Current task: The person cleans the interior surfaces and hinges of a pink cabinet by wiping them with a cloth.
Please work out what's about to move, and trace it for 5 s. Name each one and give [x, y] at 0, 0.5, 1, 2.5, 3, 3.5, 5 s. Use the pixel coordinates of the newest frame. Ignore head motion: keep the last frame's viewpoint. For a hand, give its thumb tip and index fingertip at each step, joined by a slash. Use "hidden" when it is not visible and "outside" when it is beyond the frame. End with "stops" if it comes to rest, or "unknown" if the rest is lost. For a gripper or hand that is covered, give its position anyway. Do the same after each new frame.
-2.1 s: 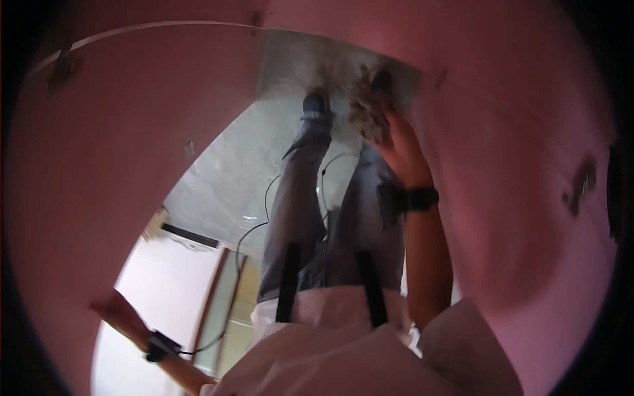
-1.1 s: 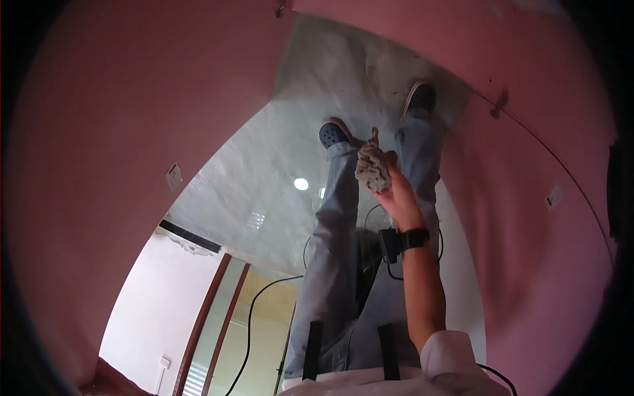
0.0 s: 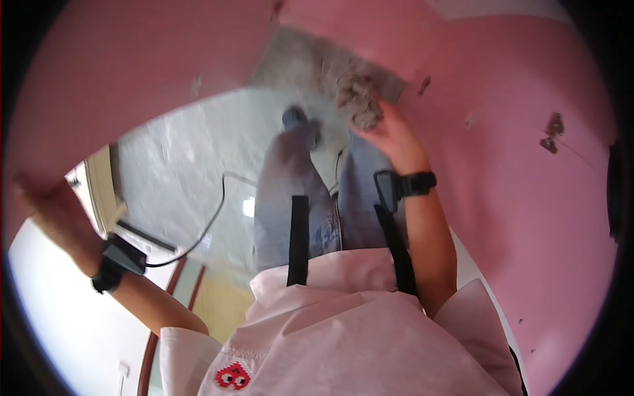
gray cleaning cloth: [359, 100] [426, 91] [447, 112] [297, 95] [334, 117] [330, 92] [327, 56]
left hand: [21, 174]/[23, 142] [24, 226]/[23, 203] [21, 228]/[22, 211] [234, 162]/[237, 160] [323, 107]/[317, 107] [325, 81]/[323, 82] [333, 50]/[314, 44]
right hand: [375, 88]/[362, 81] [457, 82]/[433, 60] [446, 129]/[441, 102] [332, 89]/[320, 89] [338, 112]/[332, 113] [329, 78]/[324, 81] [335, 43]/[325, 45]

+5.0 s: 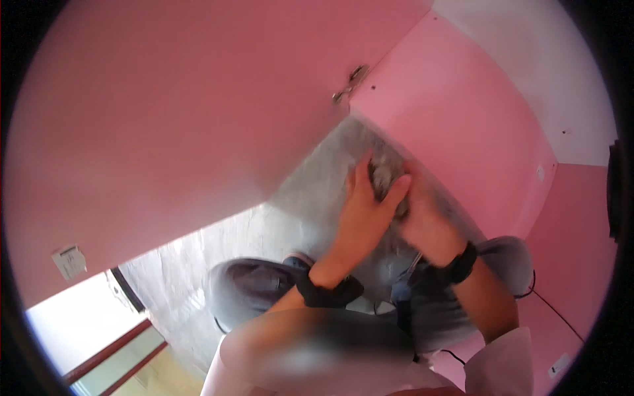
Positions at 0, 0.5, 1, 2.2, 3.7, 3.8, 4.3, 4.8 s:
gray cleaning cloth: [387, 184] [358, 182] [380, 152] [340, 180] [298, 123] [295, 126] [317, 183] [316, 225]
left hand: [404, 178]/[369, 151] [348, 213]/[333, 142] [344, 209]/[343, 169] [333, 187]/[336, 181] [303, 173]/[316, 152] [302, 176]/[319, 154] [302, 172]/[326, 162] [312, 217]/[324, 212]
right hand: [410, 158]/[389, 158] [342, 125]/[332, 148] [364, 139]/[365, 131] [334, 175]/[326, 162] [295, 135]/[290, 84] [292, 132]/[286, 86] [323, 195]/[302, 166] [368, 146]/[356, 138]

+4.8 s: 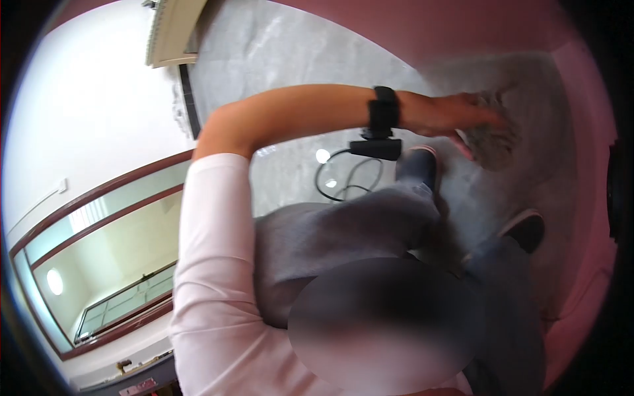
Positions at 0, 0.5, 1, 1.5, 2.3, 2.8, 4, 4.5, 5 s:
gray cleaning cloth: [489, 133] [493, 129] [498, 138] [513, 171] [524, 185] [515, 187] hidden [584, 178] [601, 127]
left hand: [502, 120]/[500, 125] [506, 116]/[501, 117] [508, 131]/[501, 122] [519, 173]/[518, 148] [543, 186]/[529, 162] [530, 187]/[521, 160] [588, 190]/[596, 131] [564, 218]/[561, 170] [562, 216]/[596, 161]
right hand: [576, 103]/[565, 82] [571, 119]/[563, 101] [571, 135]/[564, 118] [580, 150]/[574, 133] [597, 188]/[594, 169] unknown

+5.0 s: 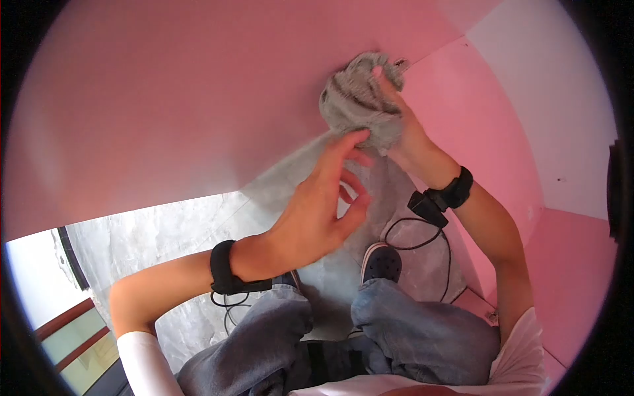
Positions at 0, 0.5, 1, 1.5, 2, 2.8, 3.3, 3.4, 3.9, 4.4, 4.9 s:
gray cleaning cloth: [363, 102] [327, 197] [247, 271] [156, 194] [210, 185] [51, 205] [222, 170] [233, 172] [216, 180] [273, 15] [315, 148]
left hand: [365, 200]/[364, 132] [309, 225]/[284, 161] [263, 290]/[225, 240] [119, 171]/[117, 177] [206, 197]/[220, 184] unknown
right hand: [385, 63]/[343, 73] [326, 160]/[310, 181] [241, 284]/[226, 233] [193, 231]/[172, 152] [232, 175]/[223, 172] [85, 209]/[85, 174] [252, 157]/[249, 164] [255, 154]/[252, 165] [266, 104]/[205, 162] [361, 74]/[324, 68] [356, 127]/[331, 138]

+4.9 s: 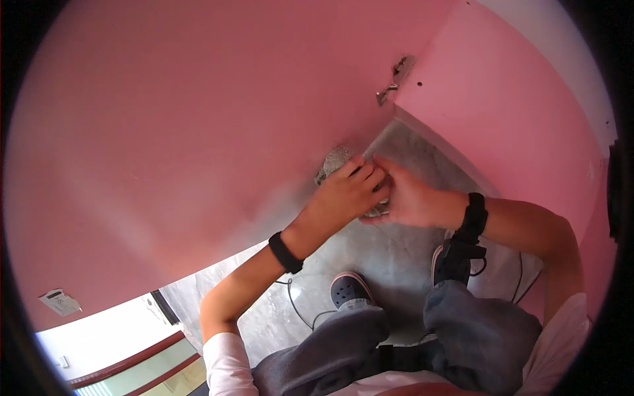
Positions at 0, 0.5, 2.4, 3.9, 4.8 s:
gray cleaning cloth: [349, 178] [389, 224] [441, 244] outside hidden
left hand: [366, 192]/[378, 180] [380, 241]/[424, 225] [327, 370]/[338, 351] [379, 168]/[342, 80] [88, 339]/[74, 356]
right hand: [381, 148]/[363, 163] [385, 171]/[353, 191] [465, 262]/[422, 208] [298, 8]/outside unknown

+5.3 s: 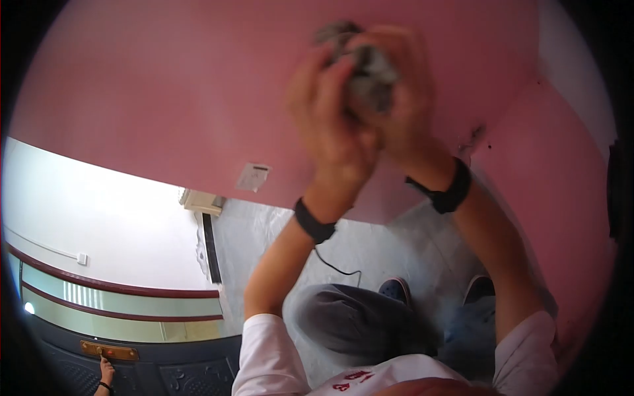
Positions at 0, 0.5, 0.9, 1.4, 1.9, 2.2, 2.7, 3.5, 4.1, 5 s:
gray cleaning cloth: [359, 69] [456, 15] [396, 52] [368, 86] [253, 188] [254, 198] [348, 74] [417, 84] [294, 166] [290, 168]
left hand: [369, 98]/[343, 57] [439, 51]/[442, 2] [396, 159]/[364, 99] [376, 160]/[323, 103] [313, 196]/[259, 196] [327, 200]/[281, 201] [401, 127]/[350, 103] [429, 148]/[393, 104] [361, 203]/[321, 180] [318, 203]/[302, 192]
right hand: [344, 77]/[355, 41] [440, 8]/[440, 8] [399, 25]/[409, 13] [353, 62]/[371, 43] [251, 195]/[242, 188] [253, 210]/[245, 208] [341, 79]/[351, 54] [402, 77]/[413, 59] [296, 176]/[285, 169] [292, 174]/[289, 168]

